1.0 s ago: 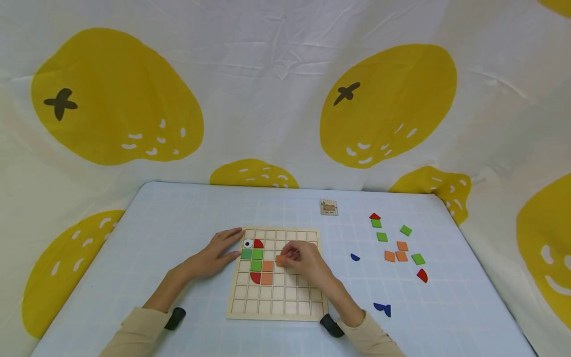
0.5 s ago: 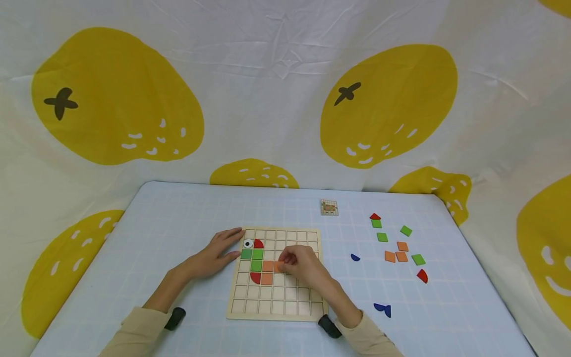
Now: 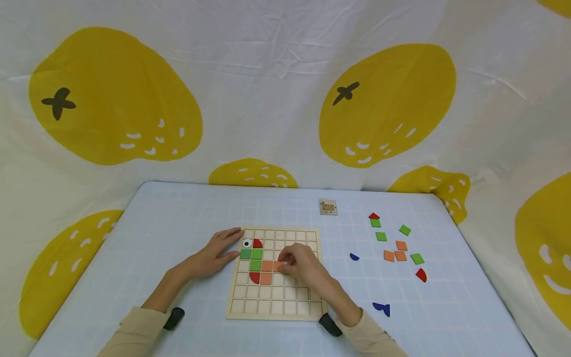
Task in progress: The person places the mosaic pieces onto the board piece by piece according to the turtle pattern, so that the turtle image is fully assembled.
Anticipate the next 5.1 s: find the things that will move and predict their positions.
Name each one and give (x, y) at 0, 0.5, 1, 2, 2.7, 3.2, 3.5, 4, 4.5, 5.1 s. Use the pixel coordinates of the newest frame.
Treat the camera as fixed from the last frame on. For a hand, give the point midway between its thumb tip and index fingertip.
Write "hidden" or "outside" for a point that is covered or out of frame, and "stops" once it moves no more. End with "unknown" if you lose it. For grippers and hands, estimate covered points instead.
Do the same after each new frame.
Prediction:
green square tile: (381, 236) (381, 236) (381, 236) (381, 236) (381, 236) (384, 237) (381, 241) (365, 241) (341, 248) (305, 261)
right hand: (276, 270) (288, 259) (317, 248) (366, 234) (373, 238) (376, 242) (377, 245) (366, 241) (342, 245) (304, 260)

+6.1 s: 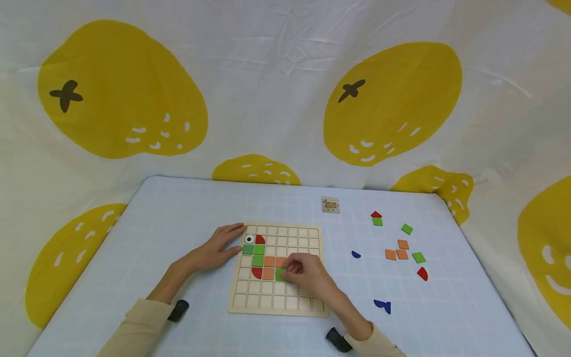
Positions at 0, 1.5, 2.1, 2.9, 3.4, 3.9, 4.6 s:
green square tile: (377, 221) (377, 221) (378, 221) (379, 221) (378, 222) (374, 224) (354, 232)
right hand: (280, 276) (330, 241) (354, 224) (373, 220) (375, 222) (373, 224) (353, 231)

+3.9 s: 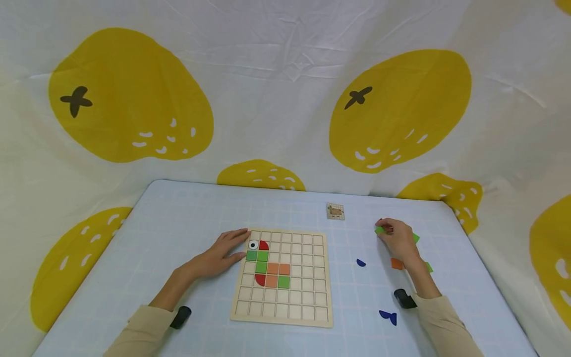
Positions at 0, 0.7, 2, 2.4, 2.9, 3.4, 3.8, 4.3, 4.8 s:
green square tile: (380, 231) (359, 239) (310, 257) (299, 265) (297, 270) stops
right hand: (379, 231) (358, 238) (310, 257) (299, 266) (295, 271) (296, 271) (304, 264) (328, 252) (355, 246)

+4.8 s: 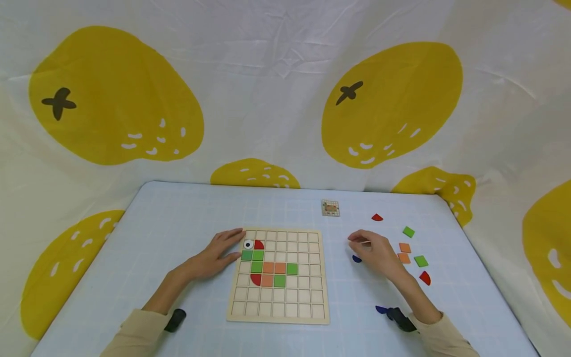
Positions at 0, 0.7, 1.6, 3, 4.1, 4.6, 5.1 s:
orange square tile: (392, 259) (392, 259) (391, 257) (333, 259) (299, 275) (293, 280) (292, 281)
right hand: (350, 243) (381, 257) (386, 262) (332, 260) (297, 275) (292, 282) (291, 283)

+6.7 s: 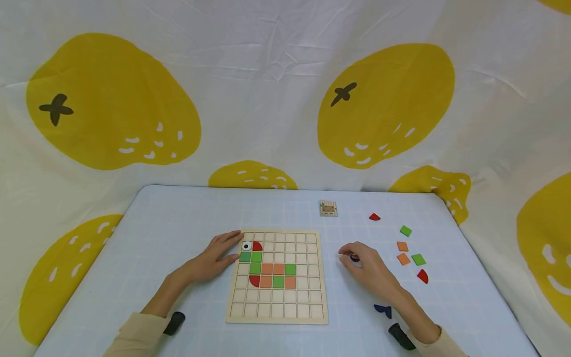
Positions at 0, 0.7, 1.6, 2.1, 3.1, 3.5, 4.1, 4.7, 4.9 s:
orange square tile: (403, 259) hidden (401, 258) (388, 257) (346, 250) (331, 254) (310, 261) (302, 268) (302, 269)
right hand: (339, 260) (379, 254) (397, 263) (385, 258) (346, 251) (330, 254) (309, 263) (301, 270) (301, 270)

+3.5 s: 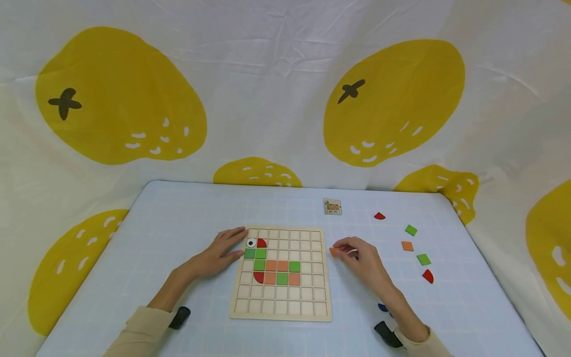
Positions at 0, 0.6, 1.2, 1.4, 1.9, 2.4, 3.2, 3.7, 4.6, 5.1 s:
orange square tile: (335, 252) (314, 259) (307, 266) stops
right hand: (335, 253) (313, 261) (306, 268) (306, 268) (309, 266) (333, 260) (374, 253) (401, 252) (425, 263) (423, 262)

